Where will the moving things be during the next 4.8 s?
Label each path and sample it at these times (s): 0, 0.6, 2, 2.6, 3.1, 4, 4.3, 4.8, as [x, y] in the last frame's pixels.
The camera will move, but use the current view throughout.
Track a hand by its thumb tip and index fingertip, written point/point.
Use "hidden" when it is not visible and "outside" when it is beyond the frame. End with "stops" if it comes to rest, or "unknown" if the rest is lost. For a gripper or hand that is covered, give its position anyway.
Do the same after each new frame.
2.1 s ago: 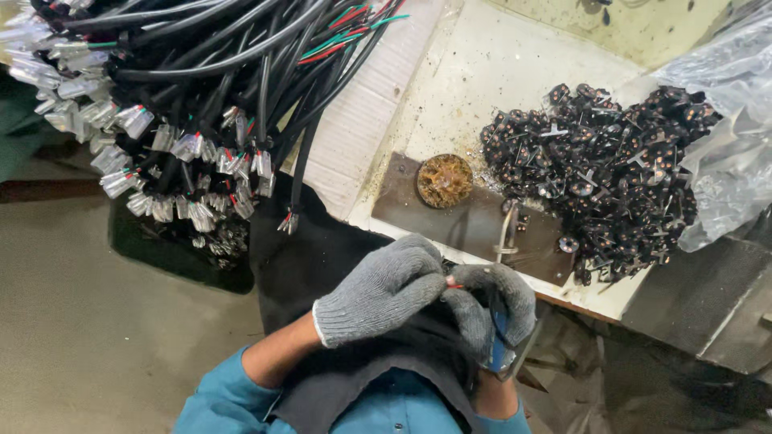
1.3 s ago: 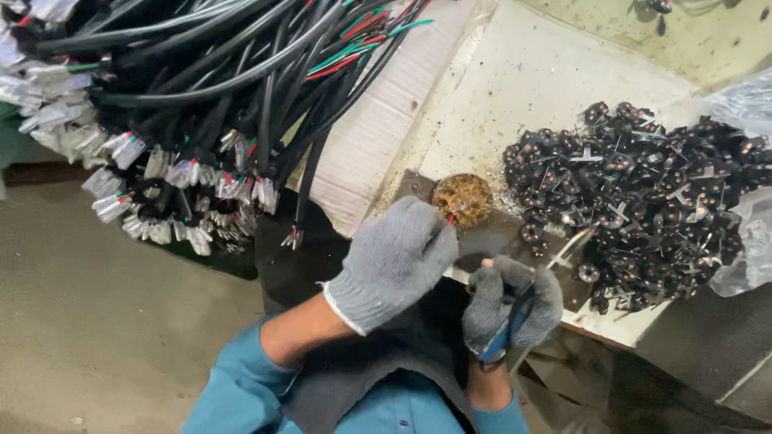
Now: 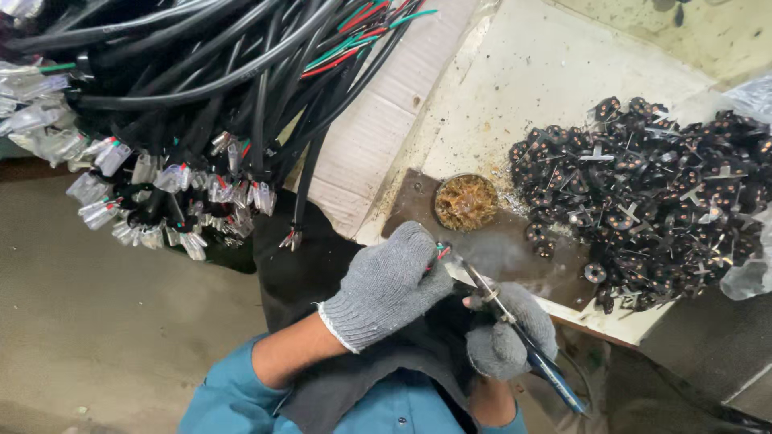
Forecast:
blue-handled soldering iron: [513, 323] [476, 334] [495, 325] [495, 323] [518, 292] [543, 285] [517, 285] [539, 311]
black cable with red and green wires: [437, 256] [435, 262] [445, 255] [437, 256] [437, 246] [434, 252] [410, 247] [421, 246]
small round black switch with metal tab: [544, 248] [544, 248] [544, 248] [544, 248] [544, 248] [505, 254] [494, 256] [460, 243]
left hand: [445, 275]/[424, 262] [452, 279]/[426, 266] [457, 271]/[432, 263] [452, 272]/[429, 262] [449, 264]/[427, 255] [446, 265]/[427, 251] [428, 258]/[410, 251] [432, 254]/[412, 246]
right hand: [495, 312]/[488, 290] [466, 316]/[469, 304] [479, 312]/[481, 293] [481, 307]/[478, 297] [493, 289]/[487, 273] [523, 265]/[549, 261] [497, 255]/[508, 252] [504, 265]/[535, 248]

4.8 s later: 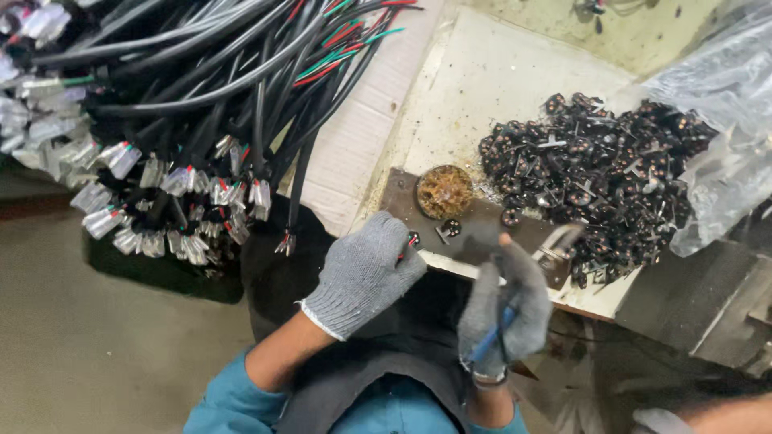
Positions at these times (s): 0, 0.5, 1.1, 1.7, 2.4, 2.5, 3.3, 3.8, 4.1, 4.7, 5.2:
blue-handled soldering iron: [521, 293] [534, 257] [509, 276] [502, 255] [494, 268] [501, 262] [480, 258] [487, 256] [491, 267] [503, 267] [530, 281]
black cable with red and green wires: [407, 247] [408, 249] [408, 250] [407, 252] [417, 245] [427, 245] hidden hidden [426, 250] outside outside
small round black switch with copper contacts: [509, 218] [495, 232] [510, 221] stops
left hand: [417, 254]/[398, 248] [421, 257]/[401, 252] [419, 260]/[399, 254] [418, 262]/[397, 255] [425, 262]/[407, 257] [428, 262]/[411, 257] [431, 270]/[412, 259] [431, 265]/[415, 253] [419, 262]/[407, 251] outside [209, 2]/[196, 5]
right hand: [485, 255]/[510, 236] [511, 234]/[526, 224] [481, 259]/[501, 245] [478, 236]/[487, 229] [478, 242]/[485, 235] [480, 244]/[485, 237] [435, 249]/[477, 230] [437, 254]/[475, 235] [459, 255]/[481, 238] [486, 249]/[497, 239] [510, 256]/[534, 241]

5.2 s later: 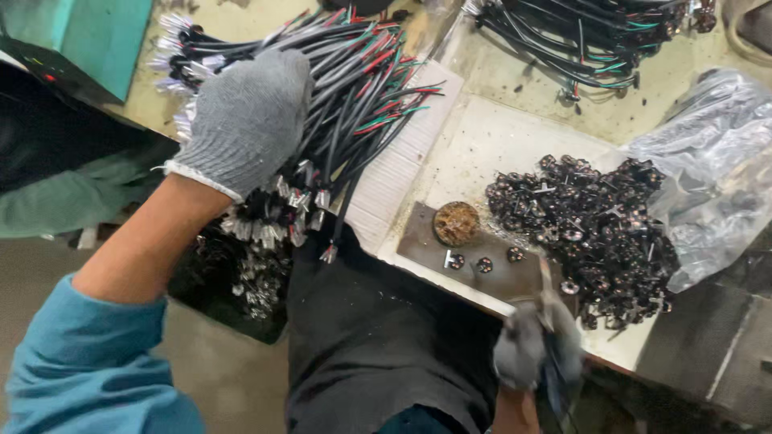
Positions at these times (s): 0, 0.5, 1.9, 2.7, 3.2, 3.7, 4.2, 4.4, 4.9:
blue-handled soldering iron: [549, 332] [556, 332] [512, 318] [520, 326] [517, 327] [504, 319] [519, 357] stops
black cable with red and green wires: [308, 96] [449, 323] [460, 332] [460, 334] [462, 331] [440, 256] [444, 296] [441, 290] [448, 278]
left hand: [308, 90]/[301, 92] [426, 332]/[431, 330] [460, 322]/[457, 328] [458, 329]/[456, 327] [458, 334]/[459, 322] [442, 278]/[432, 271] [458, 303]/[447, 287] [455, 288]/[446, 278] [455, 295]/[438, 289]
right hand: [529, 306]/[551, 292] [499, 324]/[521, 310] [470, 329]/[500, 306] [470, 337]/[512, 310] [474, 331]/[513, 308] [487, 302]/[492, 291] [506, 345]/[507, 331] [507, 346]/[505, 333] [505, 340]/[503, 327]

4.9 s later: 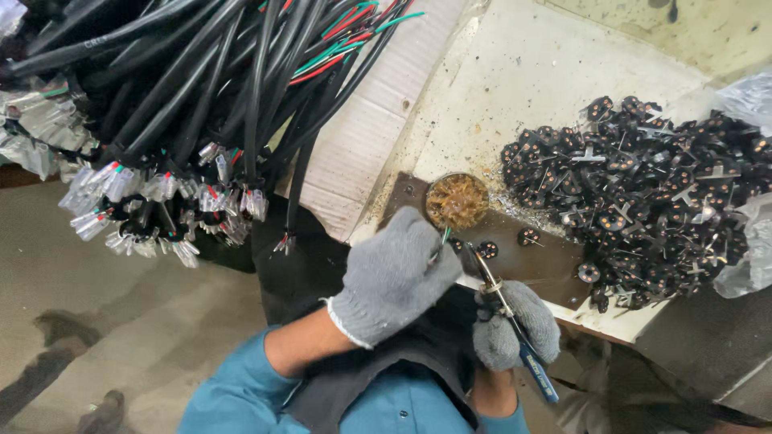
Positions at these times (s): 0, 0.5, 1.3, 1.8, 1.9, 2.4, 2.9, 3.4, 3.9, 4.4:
blue-handled soldering iron: [513, 321] [508, 323] [512, 324] [504, 324] [507, 320] [512, 322] [516, 320] [517, 321] [495, 329] [500, 321]
black cable with red and green wires: [440, 245] [441, 266] [438, 270] [438, 268] [439, 267] [441, 267] stops
left hand: [448, 264]/[428, 259] [455, 275]/[440, 263] [460, 280]/[438, 264] [464, 280]/[434, 264] [463, 282]/[434, 264] [464, 277]/[437, 263] [464, 278]/[440, 261] [464, 280]/[444, 264] [466, 282]/[445, 263] [468, 280]/[438, 265]
right hand: [500, 310]/[498, 284] [497, 321]/[502, 293] [498, 313]/[501, 293] [494, 313]/[495, 288] [493, 312]/[495, 290] [502, 308]/[503, 287] [508, 311]/[505, 287] [506, 312]/[508, 290] [479, 320]/[488, 298] [488, 309]/[492, 290]

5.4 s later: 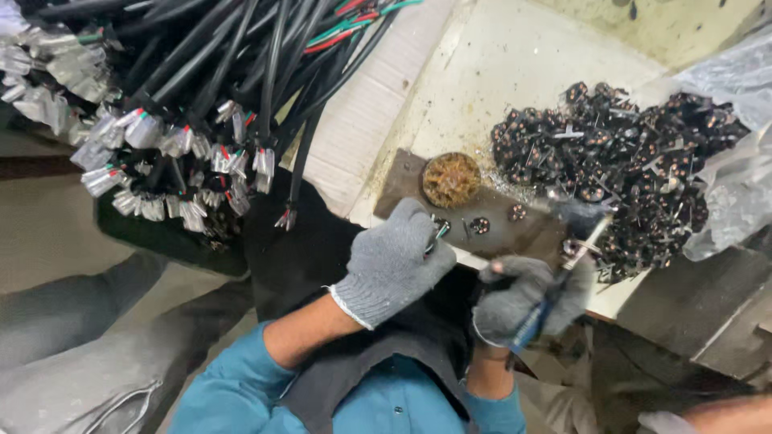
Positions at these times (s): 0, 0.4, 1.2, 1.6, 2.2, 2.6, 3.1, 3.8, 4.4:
blue-handled soldering iron: [557, 287] [479, 274] [510, 252] [537, 261] [495, 285] [509, 289] [505, 289] [467, 273] [466, 279]
black cable with red and green wires: [433, 240] [409, 233] [416, 239] [418, 238] [430, 242] [441, 273] [439, 266] [423, 242] [430, 237]
small round black switch with metal tab: [442, 225] [418, 216] [425, 221] [426, 222] [439, 230] [440, 252] hidden hidden hidden
small round black switch with copper contacts: [479, 225] [459, 238] hidden hidden hidden hidden hidden hidden hidden
left hand: [441, 246]/[424, 236] [426, 239]/[404, 230] [431, 243]/[412, 234] [426, 239]/[413, 236] [431, 268]/[433, 237] [433, 289]/[431, 273] [437, 272]/[428, 261] [437, 243]/[428, 232] [428, 251]/[423, 235]
right hand: [533, 268]/[525, 253] [464, 244]/[481, 236] [478, 224]/[492, 221] [492, 242]/[530, 227] [465, 272]/[476, 263] [463, 284]/[512, 261] [467, 270]/[516, 264] [432, 249]/[451, 239] [432, 246]/[448, 243]

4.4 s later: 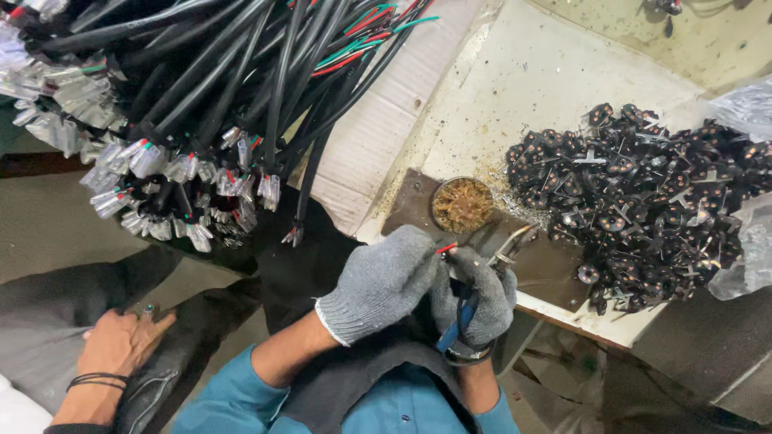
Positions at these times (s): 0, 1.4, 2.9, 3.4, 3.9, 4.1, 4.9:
blue-handled soldering iron: [475, 295] [514, 313] [504, 318] [475, 325] [501, 310] [477, 319] [577, 359]
left hand: [437, 267]/[433, 251] [441, 267]/[424, 262] [450, 278]/[428, 265] [450, 268]/[433, 256] [449, 263]/[429, 259] stops
right hand: [443, 259]/[458, 257] [500, 300]/[507, 280] [493, 312]/[489, 289] [468, 302]/[471, 293] [480, 300]/[478, 284] [481, 292]/[476, 284] [559, 312]/[575, 295]

